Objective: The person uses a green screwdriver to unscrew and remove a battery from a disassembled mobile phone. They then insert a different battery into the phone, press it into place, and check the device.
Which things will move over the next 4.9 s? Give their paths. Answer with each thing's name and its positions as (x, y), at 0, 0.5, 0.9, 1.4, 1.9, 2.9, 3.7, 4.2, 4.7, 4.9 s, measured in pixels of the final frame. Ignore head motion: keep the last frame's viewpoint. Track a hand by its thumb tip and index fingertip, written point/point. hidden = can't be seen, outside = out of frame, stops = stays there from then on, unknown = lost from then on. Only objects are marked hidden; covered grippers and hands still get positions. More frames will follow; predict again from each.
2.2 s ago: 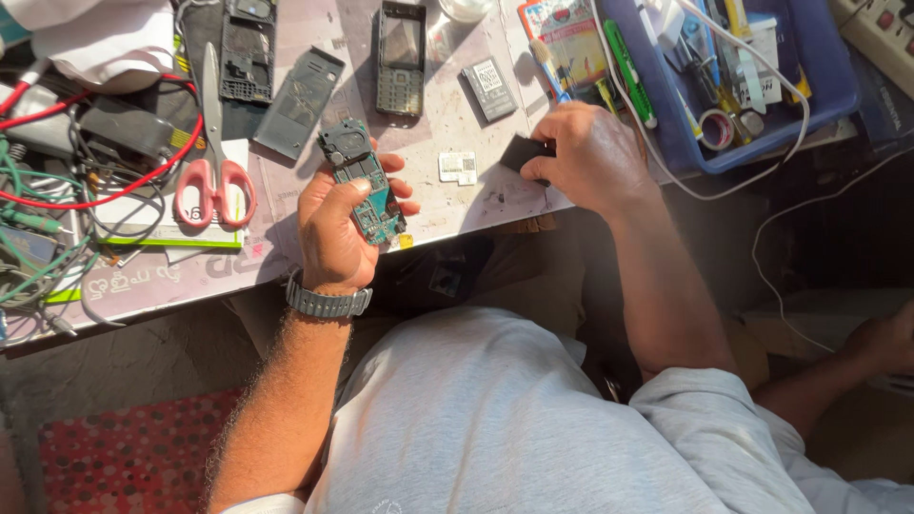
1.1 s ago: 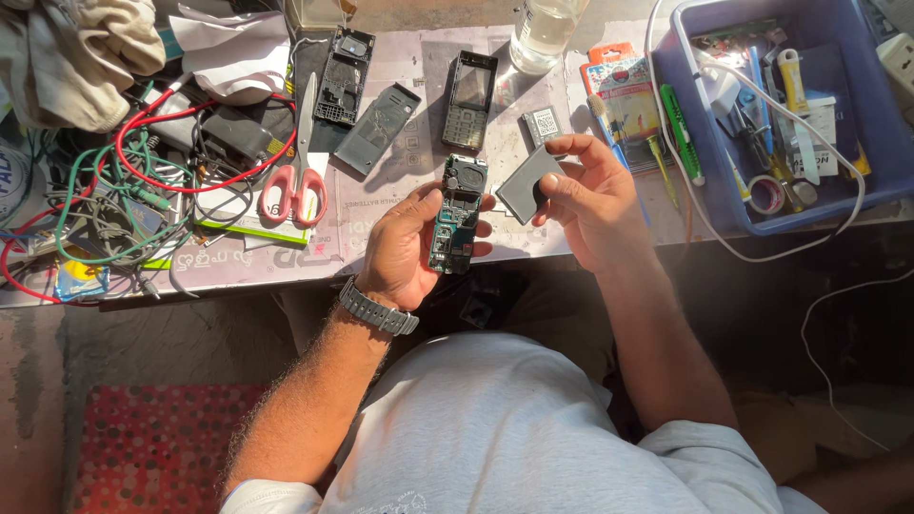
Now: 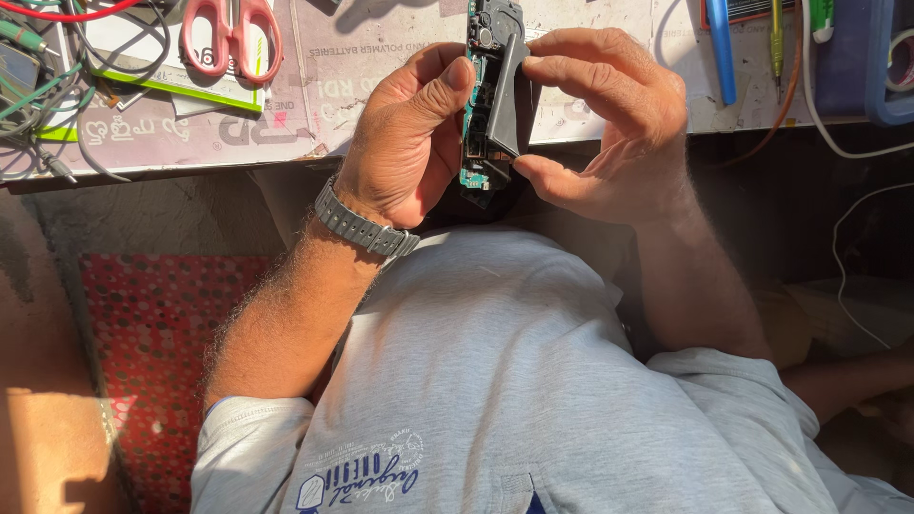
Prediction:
green phone circuit board with screen: (480, 94) (489, 96) (494, 102) (493, 103) (496, 107) (502, 102) (509, 104) (519, 110) (485, 64) (481, 60)
plain black phone battery: (511, 97) (511, 103) (507, 113) (505, 118) (508, 124) (513, 123) (520, 120) (526, 125) hidden hidden
left hand: (457, 64)/(481, 55) (460, 67)/(491, 64) (462, 76)/(494, 64) (465, 73)/(497, 64) (471, 88)/(496, 72) (487, 93)/(500, 70) (487, 103)/(509, 76) (499, 109)/(505, 100) (493, 76)/(440, 68) (496, 73)/(438, 64)
right hand: (509, 155)/(531, 64) (511, 165)/(530, 76) (513, 170)/(520, 97) (506, 174)/(509, 105) (522, 175)/(510, 109) (506, 174)/(518, 79) (510, 173)/(531, 78) (509, 180)/(546, 71) (539, 145)/(530, 72) (527, 126)/(514, 83)

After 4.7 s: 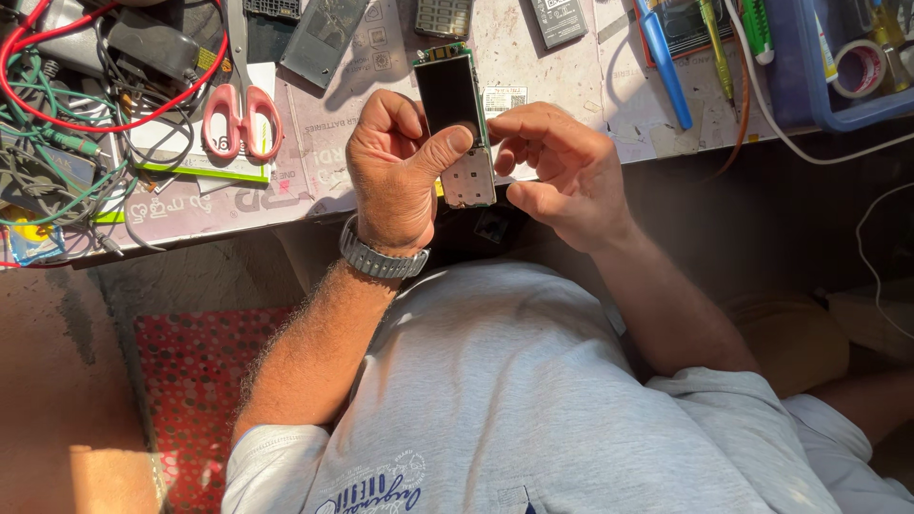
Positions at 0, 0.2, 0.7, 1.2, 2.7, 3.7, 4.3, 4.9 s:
left hand: (465, 135)/(420, 133) (468, 132)/(418, 129) (479, 138)/(425, 137) (482, 138)/(432, 139) (481, 138)/(427, 137) (480, 144)/(427, 137) (470, 148)/(462, 122) (472, 146)/(460, 126)
right hand: (511, 190)/(497, 130) (503, 173)/(488, 137) (501, 162)/(500, 155) (504, 159)/(507, 155) (504, 159)/(507, 155) (496, 156)/(483, 140) stops

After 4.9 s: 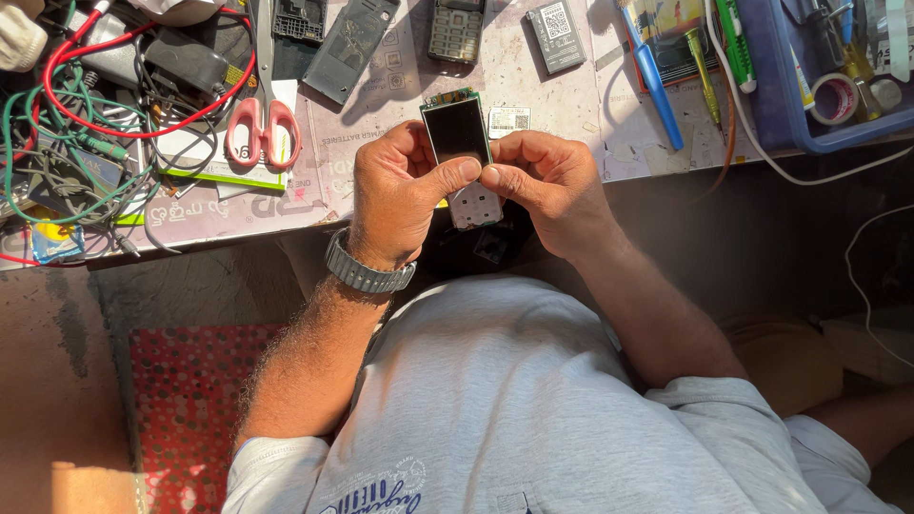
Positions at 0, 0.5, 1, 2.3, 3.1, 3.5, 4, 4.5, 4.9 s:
green phone circuit board with screen: (463, 158) (464, 159) (466, 157) (466, 158) (442, 138) (436, 156) (450, 163) stops
plain black phone battery: hidden hidden hidden hidden (453, 147) (442, 169) (455, 177) stops
left hand: (473, 165)/(462, 146) (473, 165)/(464, 145) (476, 165)/(465, 144) (477, 170)/(467, 144) (444, 149)/(445, 95) (444, 149)/(469, 109) (467, 175)/(478, 126) stops
right hand: (491, 174)/(481, 162) (493, 175)/(483, 163) (492, 174)/(485, 162) (492, 163)/(489, 163) (450, 177)/(452, 150) (468, 192)/(464, 173) (474, 151)/(466, 117) stops

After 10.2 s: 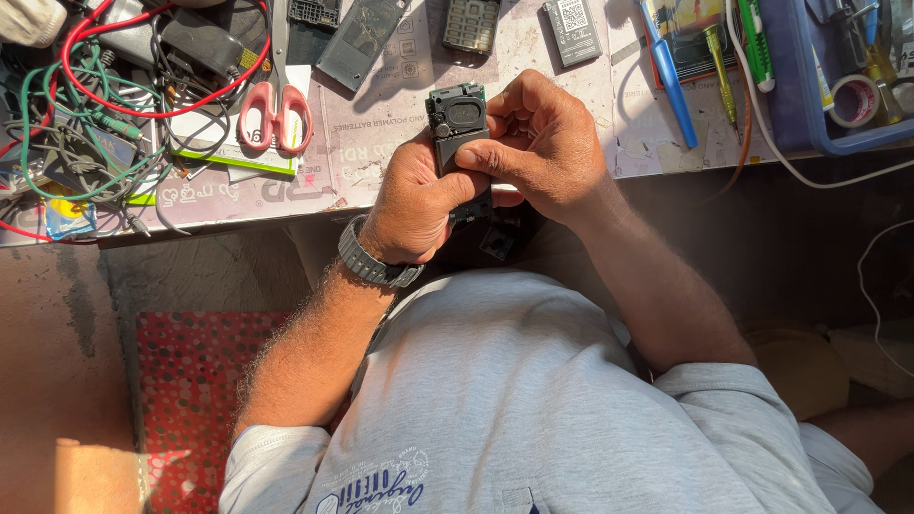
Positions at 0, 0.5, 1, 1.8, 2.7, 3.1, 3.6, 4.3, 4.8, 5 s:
green phone circuit board with screen: (463, 153) (464, 152) (460, 147) (455, 139) (458, 130) (441, 124) (434, 116) (428, 115) (442, 117) (444, 129)
plain black phone battery: (464, 167) (465, 167) (461, 163) (457, 155) (482, 172) (587, 133) (599, 122) (589, 120) (604, 138) (609, 136)
left hand: (485, 176)/(495, 128) (482, 177)/(495, 126) (476, 176)/(493, 123) (475, 173)/(494, 116) (398, 77)/(486, 95) (370, 86)/(472, 90) (372, 75)/(462, 79) (363, 76)/(457, 80) (408, 89)/(470, 80) (382, 89)/(475, 88)
right hand: (470, 154)/(493, 126) (470, 154)/(493, 125) (467, 145)/(495, 119) (461, 146)/(484, 97) (476, 180)/(514, 147) (603, 122)/(595, 79) (593, 118)/(586, 104) (587, 109)/(576, 99) (589, 115)/(636, 78) (529, 154)/(556, 96)

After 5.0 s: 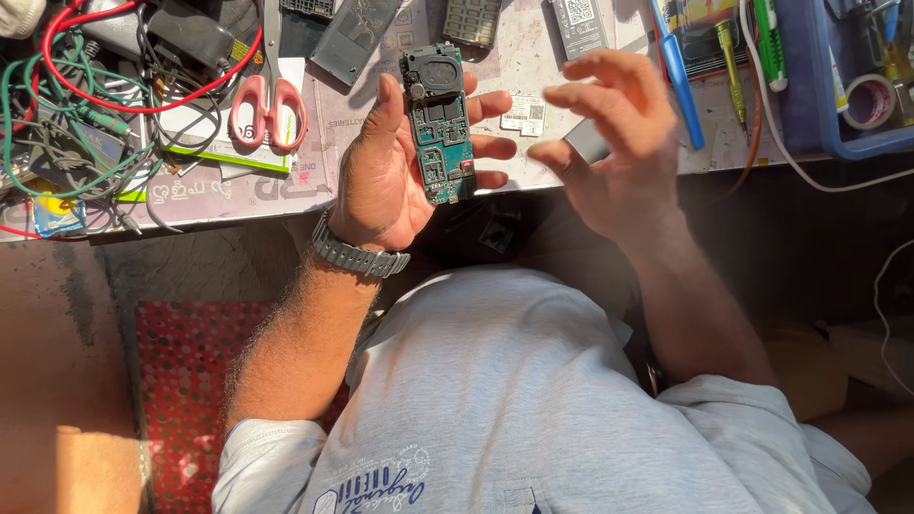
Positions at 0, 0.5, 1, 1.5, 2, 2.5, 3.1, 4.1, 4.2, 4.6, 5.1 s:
left hand: (375, 81)/(473, 80) (365, 76)/(468, 83) (360, 82)/(469, 85) (359, 79)/(464, 84) (358, 78)/(463, 80) (362, 79)/(468, 81) (365, 82)/(468, 85) (402, 92)/(471, 83) (433, 122)/(474, 91) (447, 126)/(467, 105) (447, 119)/(463, 89)
right hand: (527, 149)/(557, 88) (453, 232)/(446, 111) (460, 234)/(455, 105) (453, 230)/(445, 105) (454, 230)/(444, 106) (454, 230)/(450, 109) (459, 234)/(439, 114) (467, 211)/(457, 94) (484, 157)/(507, 51) (468, 131)/(464, 77) (452, 163)/(465, 68)

